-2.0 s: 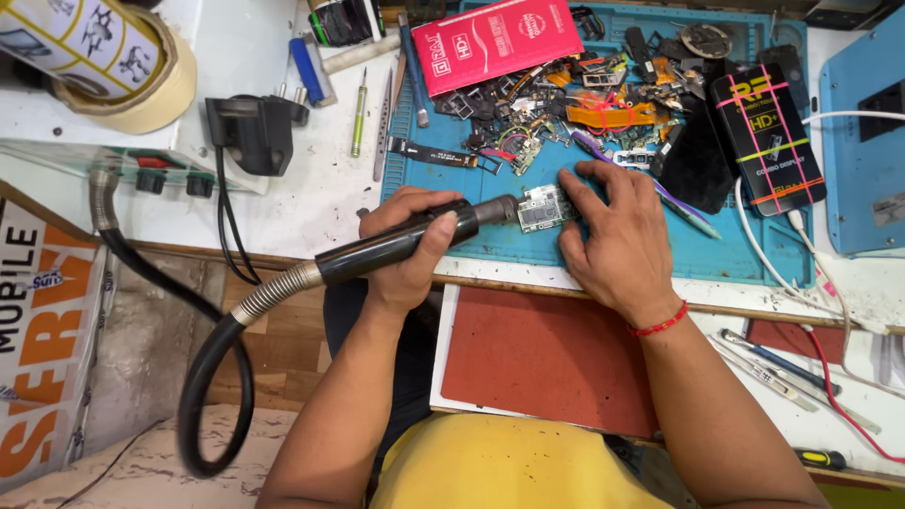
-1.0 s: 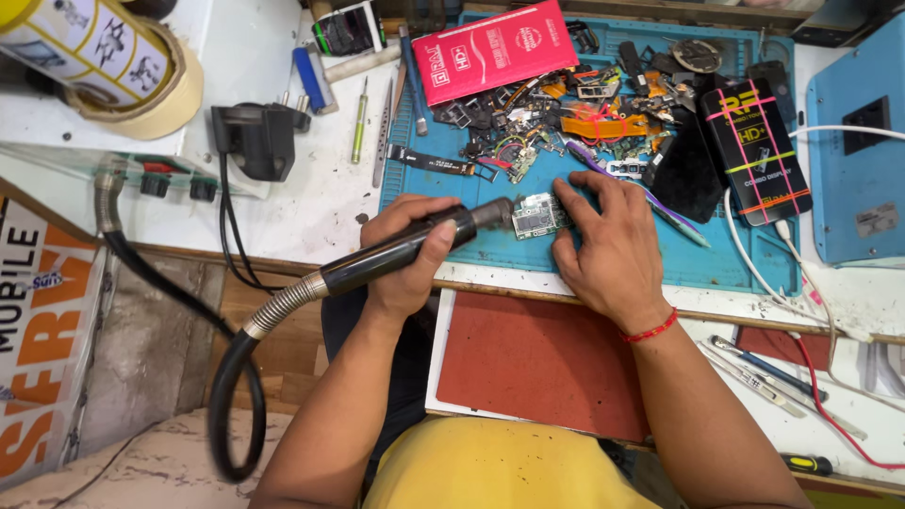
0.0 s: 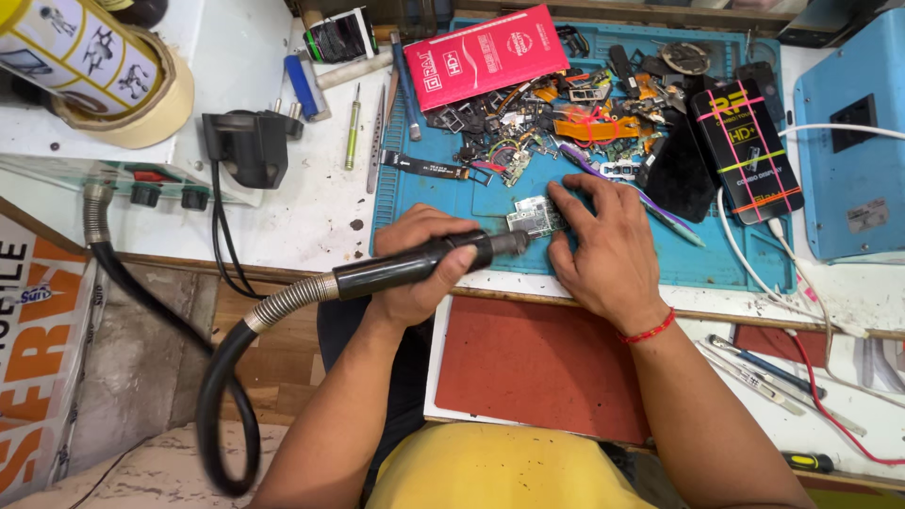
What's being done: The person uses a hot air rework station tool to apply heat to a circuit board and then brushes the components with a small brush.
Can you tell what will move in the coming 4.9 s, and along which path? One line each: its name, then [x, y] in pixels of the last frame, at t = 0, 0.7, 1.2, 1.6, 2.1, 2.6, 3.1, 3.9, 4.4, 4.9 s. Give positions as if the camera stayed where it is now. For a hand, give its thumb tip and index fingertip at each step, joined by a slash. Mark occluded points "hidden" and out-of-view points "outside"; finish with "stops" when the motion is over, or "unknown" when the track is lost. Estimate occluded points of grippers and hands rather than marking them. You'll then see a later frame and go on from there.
black hot air gun with hose: [412, 264] [411, 271] [401, 260] [404, 263] [415, 262] [402, 253] [397, 248] [374, 237] [372, 231] [361, 230]
left hand: [472, 252]/[469, 228] [473, 259]/[471, 234] [456, 242]/[456, 220] [462, 249]/[460, 227] [471, 247]/[466, 226] [452, 224]/[447, 203] [450, 227]/[449, 208] [428, 202]/[431, 198] [421, 201]/[430, 195] [404, 197]/[415, 193]

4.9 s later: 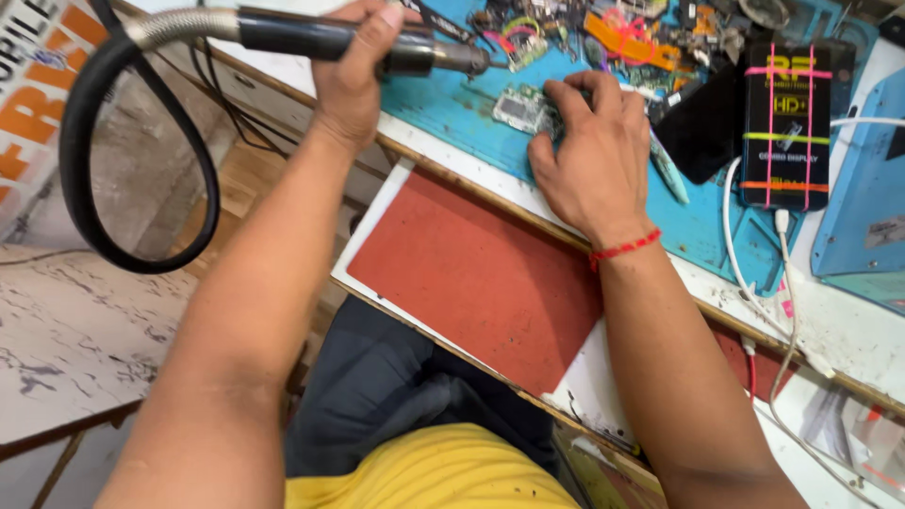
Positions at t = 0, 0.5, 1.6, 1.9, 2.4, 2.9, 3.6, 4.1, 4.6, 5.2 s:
black hot air gun with hose: [335, 40] [337, 45] [333, 32] [351, 35] [336, 27] [335, 11] [353, 37] [352, 24] [355, 50] [364, 48]
small phone circuit board: [523, 110] [539, 92] [524, 97] [521, 94] [519, 100] [518, 118] [528, 115] stops
left hand: [388, 16]/[409, 26] [411, 45]/[429, 56] [409, 35]/[422, 21] [420, 49]/[424, 39] [405, 30]/[424, 25] [378, 29]/[416, 37] [418, 55]/[437, 40] [416, 54]/[438, 40] [423, 67]/[441, 47] [426, 70]/[443, 49]
right hand: [538, 131]/[543, 76] [552, 126]/[566, 68] [535, 129]/[551, 70] [532, 124]/[547, 71] [537, 126]/[545, 77] [520, 161]/[542, 104] [533, 148]/[556, 84] [530, 141]/[557, 76] stops

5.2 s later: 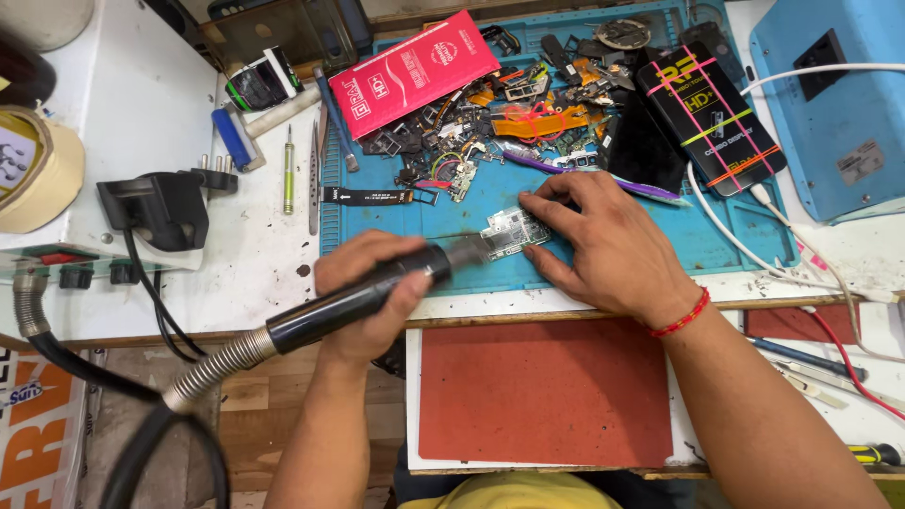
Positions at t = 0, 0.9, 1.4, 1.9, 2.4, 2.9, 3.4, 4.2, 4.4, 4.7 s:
black hot air gun with hose: [359, 300] [350, 297] [344, 298] [354, 300] [360, 297] [353, 312] [347, 311] [341, 307] [337, 302] [335, 298]
left hand: [424, 280]/[418, 246] [420, 272]/[408, 240] [419, 279]/[410, 244] [421, 276]/[415, 245] [429, 284]/[420, 250] [416, 283]/[412, 256] [414, 288]/[409, 257] [411, 280]/[401, 251] [405, 267]/[393, 238] [409, 274]/[399, 242]

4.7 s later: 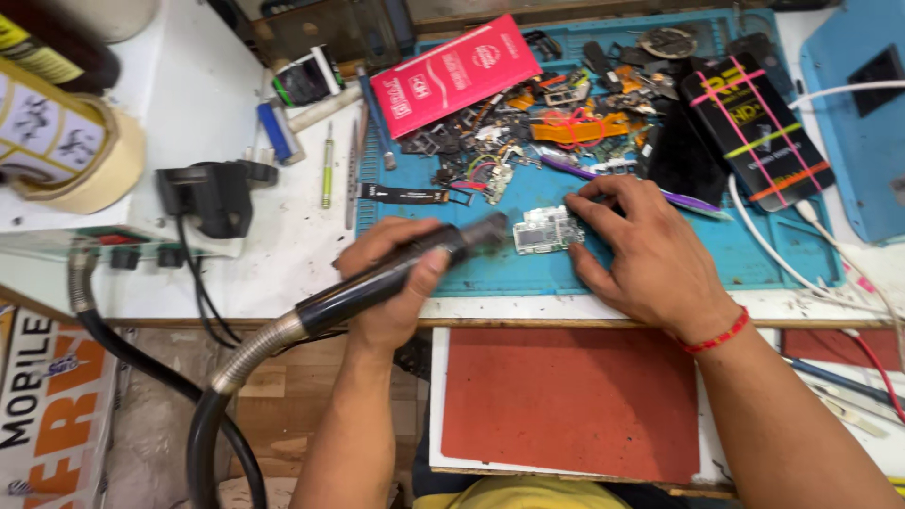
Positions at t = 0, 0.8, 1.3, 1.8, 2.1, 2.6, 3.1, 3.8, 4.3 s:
black hot air gun with hose: [382, 280] [405, 286] [394, 276] [399, 286] [395, 289] [378, 274] stops
left hand: [453, 264]/[445, 234] [473, 271]/[458, 233] [465, 270]/[454, 232] [467, 279]/[460, 239] [460, 270]/[450, 235] [449, 252]/[438, 224] [455, 268]/[449, 233] [445, 259]/[439, 229] [451, 273]/[447, 245]

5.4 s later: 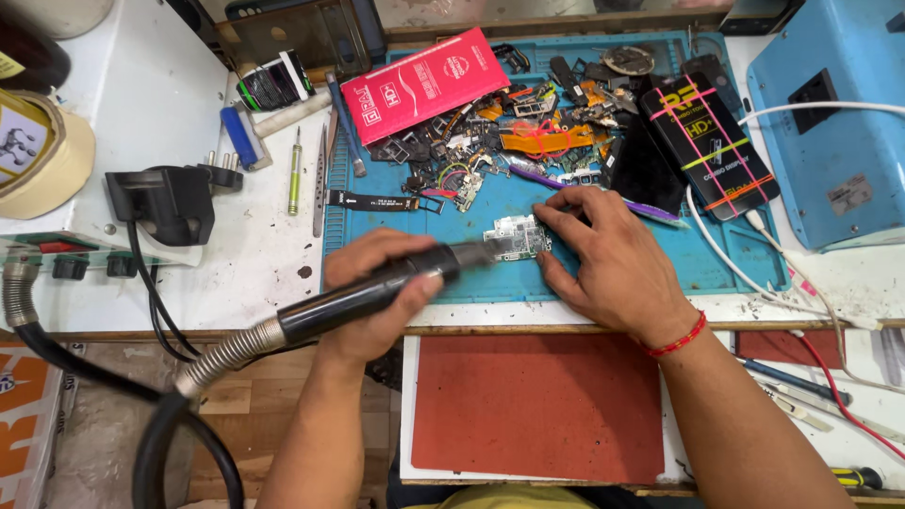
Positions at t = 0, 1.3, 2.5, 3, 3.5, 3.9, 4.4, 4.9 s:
black hot air gun with hose: [369, 294] [376, 300] [371, 311] [343, 303] [348, 297] [344, 299] [342, 296] [351, 306]
small phone circuit board: [516, 239] [510, 250] [488, 242] [489, 244] [509, 259] stops
left hand: [440, 286]/[428, 249] [448, 290]/[436, 248] [439, 303]/[435, 263] [401, 273]/[401, 251] [414, 273]/[410, 247] [406, 266]/[402, 245] [411, 269]/[402, 249] [412, 276]/[405, 254]
right hand: [543, 258]/[540, 212] [538, 270]/[531, 218] [536, 281]/[532, 231] [493, 276]/[500, 227] [510, 298]/[519, 229] [508, 293]/[519, 230] [503, 298]/[518, 230] [493, 292]/[519, 231]

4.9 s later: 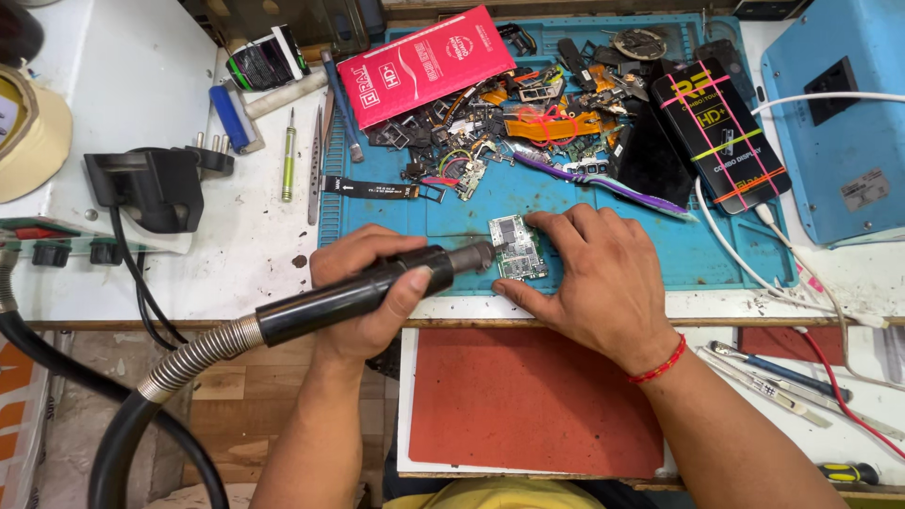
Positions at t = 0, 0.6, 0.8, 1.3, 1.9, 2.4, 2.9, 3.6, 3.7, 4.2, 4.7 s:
black hot air gun with hose: [355, 296] [350, 291] [347, 291] [360, 299] [296, 275] [88, 219] [86, 197] [116, 187] [132, 185] stops
small phone circuit board: [518, 247] [522, 240] [523, 237] [520, 237] [507, 214] [509, 207] [513, 215] [509, 220] [513, 226] [526, 221] [507, 226]
purple toothbrush: [605, 184] [605, 184] [605, 184] [605, 184] [605, 184] [605, 184] [605, 184] [605, 184] [605, 184] [597, 178] [556, 239]
left hand: [420, 266]/[412, 242] [421, 267]/[413, 240] [424, 276]/[418, 246] [430, 282]/[425, 244] [325, 265]/[316, 228] [75, 225]/[57, 210] [46, 256]/[58, 199] [114, 257]/[189, 229] [145, 256]/[215, 237] [510, 255]/[491, 216] [507, 268]/[477, 232]
right hand: [501, 286]/[532, 224] [539, 265]/[544, 197] [550, 261]/[542, 206] [548, 263]/[537, 209] [539, 237]/[524, 183] [541, 230]/[526, 177] [545, 239]/[531, 186] [541, 243]/[528, 191] [543, 248]/[530, 195] [597, 186]/[607, 166] [587, 316]/[547, 252]

